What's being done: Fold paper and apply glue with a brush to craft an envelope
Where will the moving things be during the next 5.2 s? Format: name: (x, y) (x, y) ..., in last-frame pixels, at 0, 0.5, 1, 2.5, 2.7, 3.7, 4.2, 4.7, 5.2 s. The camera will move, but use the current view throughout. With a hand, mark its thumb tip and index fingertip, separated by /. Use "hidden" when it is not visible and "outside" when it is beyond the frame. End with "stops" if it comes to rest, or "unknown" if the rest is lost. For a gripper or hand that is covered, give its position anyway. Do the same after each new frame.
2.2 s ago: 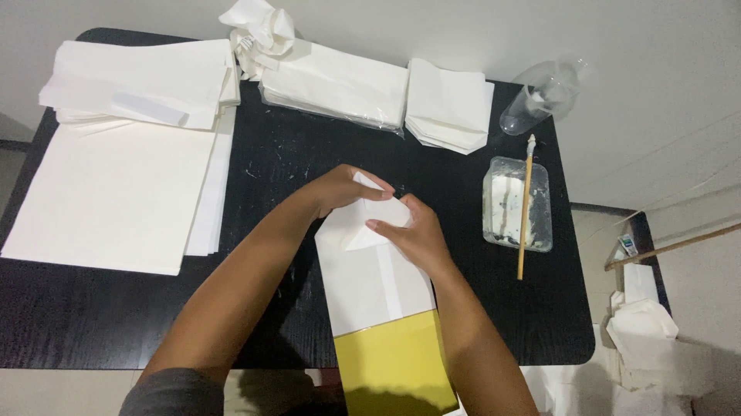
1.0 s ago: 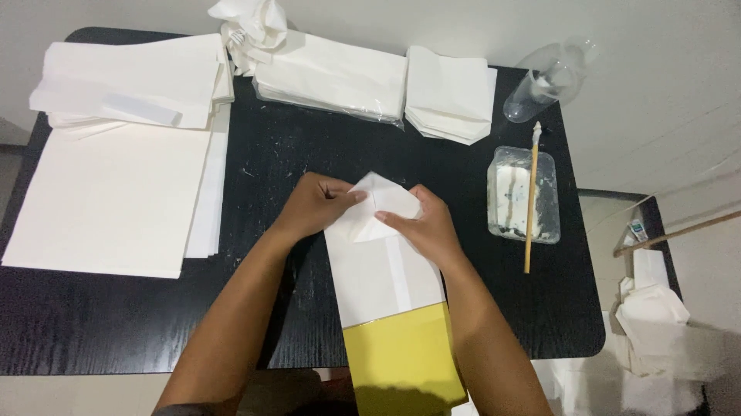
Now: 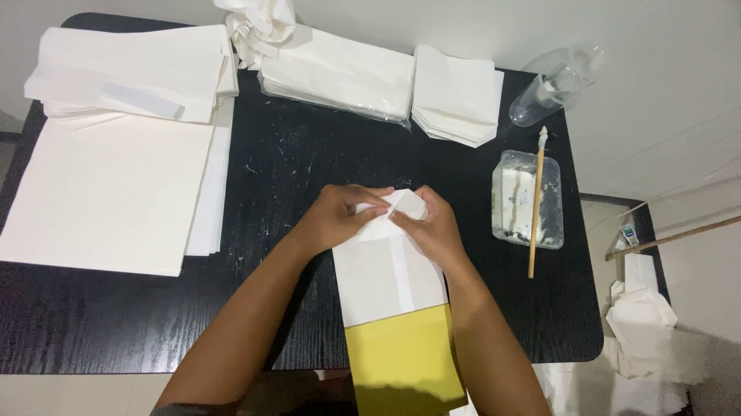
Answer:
white paper envelope wrapped around a yellow card: (393, 300) (391, 300) (392, 300) (391, 301) (391, 299) (392, 290) (387, 283) (390, 281) (396, 288)
wooden glue brush: (537, 202) (537, 202) (537, 202) (537, 202) (537, 202) (537, 202) (537, 202) (540, 205) (611, 203)
left hand: (381, 212)/(390, 206) (382, 217)/(383, 185) (381, 211)/(382, 202) (380, 215)/(381, 208) (379, 226)/(384, 199) (377, 226)/(375, 207) (377, 218)/(377, 203) stops
right hand: (389, 211)/(405, 210) (386, 210)/(401, 208) (388, 209)/(401, 208) (383, 218)/(397, 211) (387, 213)/(399, 207) (419, 198)/(422, 184) (580, 213)/(566, 191) (545, 218)/(535, 213) (601, 195)/(587, 197)

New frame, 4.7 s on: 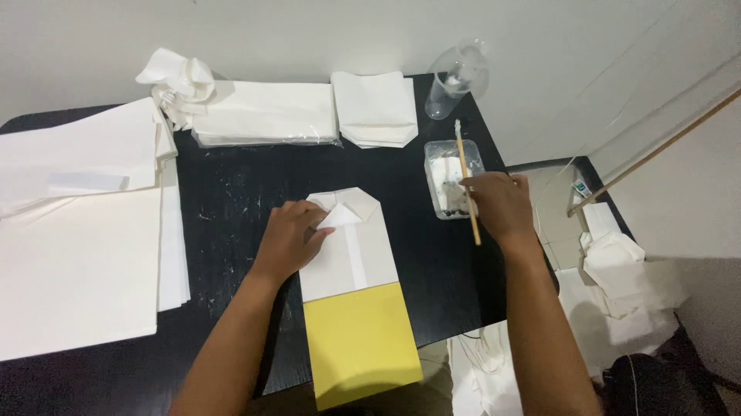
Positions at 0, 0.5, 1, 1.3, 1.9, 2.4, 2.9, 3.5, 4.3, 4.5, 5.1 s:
wooden glue brush: (467, 183) (514, 165) (522, 159) (522, 164) (543, 171) (555, 179) (547, 174) (549, 178) (531, 185) (534, 180) (530, 178)
right hand: (474, 192)/(466, 191) (504, 161)/(497, 165) (488, 161)/(486, 158) (492, 165)/(490, 161) (506, 175)/(507, 167) (511, 185)/(513, 178) (502, 184)/(505, 175) (507, 184)/(508, 169) (501, 176)/(497, 169) (499, 179)/(497, 173) (483, 180)/(483, 177)

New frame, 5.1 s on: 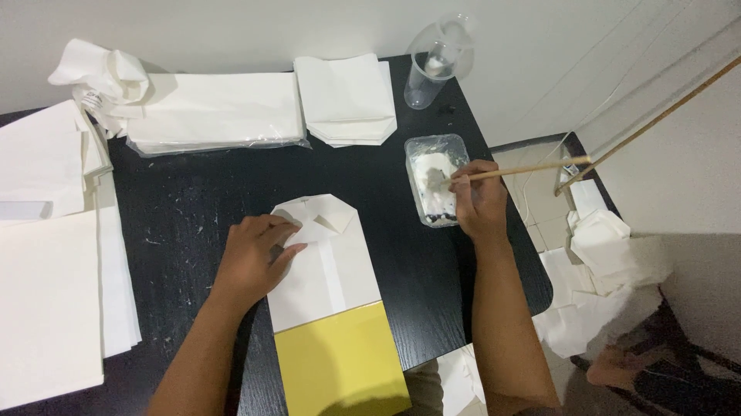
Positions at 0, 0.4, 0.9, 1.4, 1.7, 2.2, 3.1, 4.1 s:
wooden glue brush: (515, 171) (545, 171) (541, 174) (400, 175) (379, 185) (372, 187) (371, 183) (376, 181)
left hand: (299, 245)/(296, 228) (298, 247)/(296, 227) (304, 242)/(302, 220) (334, 282)/(327, 249) (353, 292)/(328, 251) (359, 295)/(333, 253) stops
right hand: (465, 174)/(464, 170) (508, 170)/(521, 161) (499, 163)/(500, 157) (353, 193)/(364, 174) (332, 208)/(342, 194) (326, 210)/(336, 195) (325, 214)/(335, 203) (330, 217)/(337, 205)

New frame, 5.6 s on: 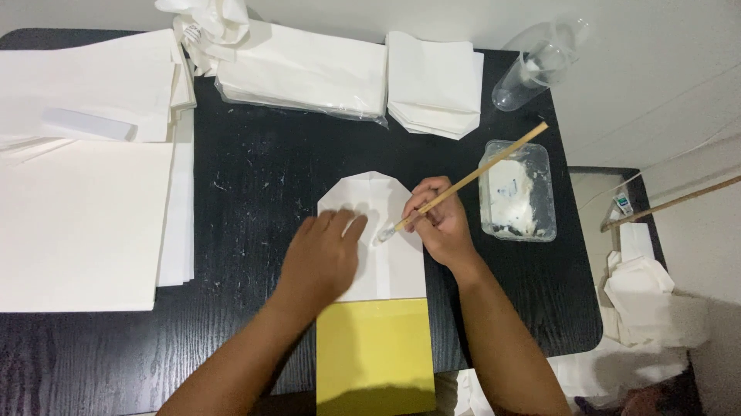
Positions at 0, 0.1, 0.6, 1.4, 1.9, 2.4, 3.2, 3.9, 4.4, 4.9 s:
wooden glue brush: (461, 183) (468, 179) (450, 173) (460, 175) (497, 179) (537, 243) (532, 201) (525, 197) (516, 191) (528, 215)
right hand: (413, 216)/(418, 194) (418, 210)/(426, 190) (410, 203)/(414, 187) (413, 205)/(420, 187) (452, 181)/(450, 179) (515, 223)/(511, 196) (527, 198)/(524, 181) (520, 200)/(530, 179) (492, 205)/(506, 190) (414, 253)/(406, 219)

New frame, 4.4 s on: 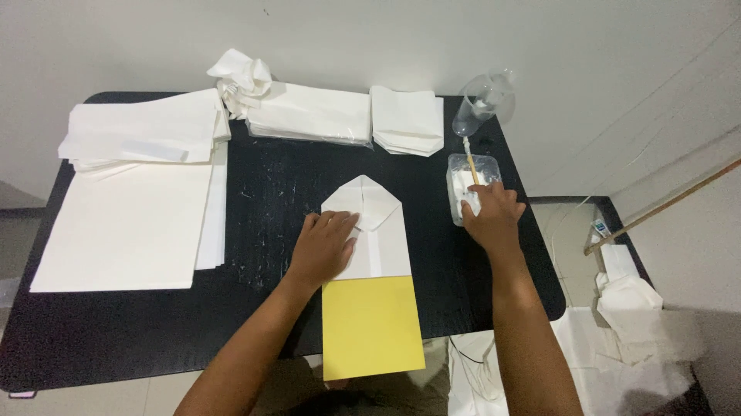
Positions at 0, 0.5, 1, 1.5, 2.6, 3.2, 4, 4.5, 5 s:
left hand: (351, 241)/(357, 220) (354, 235)/(359, 218) (358, 226)/(360, 214) (360, 225)/(364, 217) (343, 228)/(342, 229) (356, 228)/(345, 215) (357, 236)/(352, 225) (358, 235)/(352, 223) (356, 231)/(347, 232)
right hand: (462, 206)/(472, 194) (399, 239)/(391, 212) (379, 229)/(373, 220) (378, 231)/(371, 224) (369, 237)/(363, 215) (378, 234)/(374, 209) (383, 232)/(373, 213) (387, 226)/(382, 207) (373, 229)/(364, 211)

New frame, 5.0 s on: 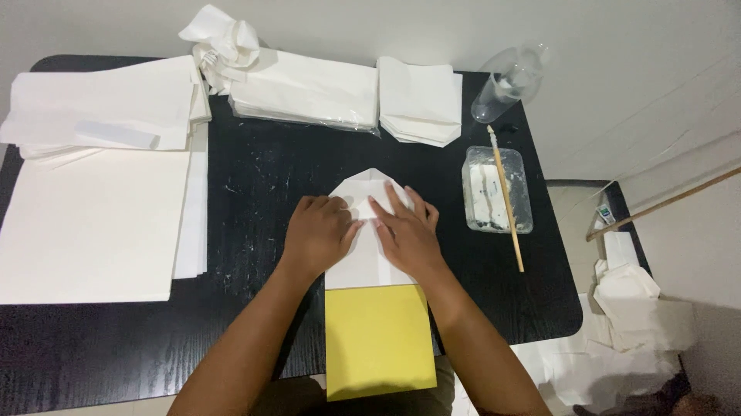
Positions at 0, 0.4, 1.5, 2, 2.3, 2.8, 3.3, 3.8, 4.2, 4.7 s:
wooden glue brush: (506, 199) (506, 199) (527, 189) (586, 186) (584, 183) (586, 195) (609, 207) (587, 197) (537, 174) (421, 150)
left hand: (359, 223)/(348, 222) (370, 230)/(362, 209) (359, 227)/(352, 201) (360, 230)/(350, 204) (360, 228)/(352, 201) (362, 228)/(353, 203) (365, 213)/(360, 192) (359, 228)/(357, 189) (356, 224)/(373, 195) (378, 233)/(368, 192)
right hand: (378, 222)/(369, 200) (380, 219)/(378, 193) (523, 192)/(511, 184) (577, 184)/(548, 187) (535, 185)/(530, 188) (535, 196)/(526, 195) (563, 193)/(554, 189) (546, 189)/(544, 183) (475, 160)/(487, 156) (369, 165)/(373, 157)

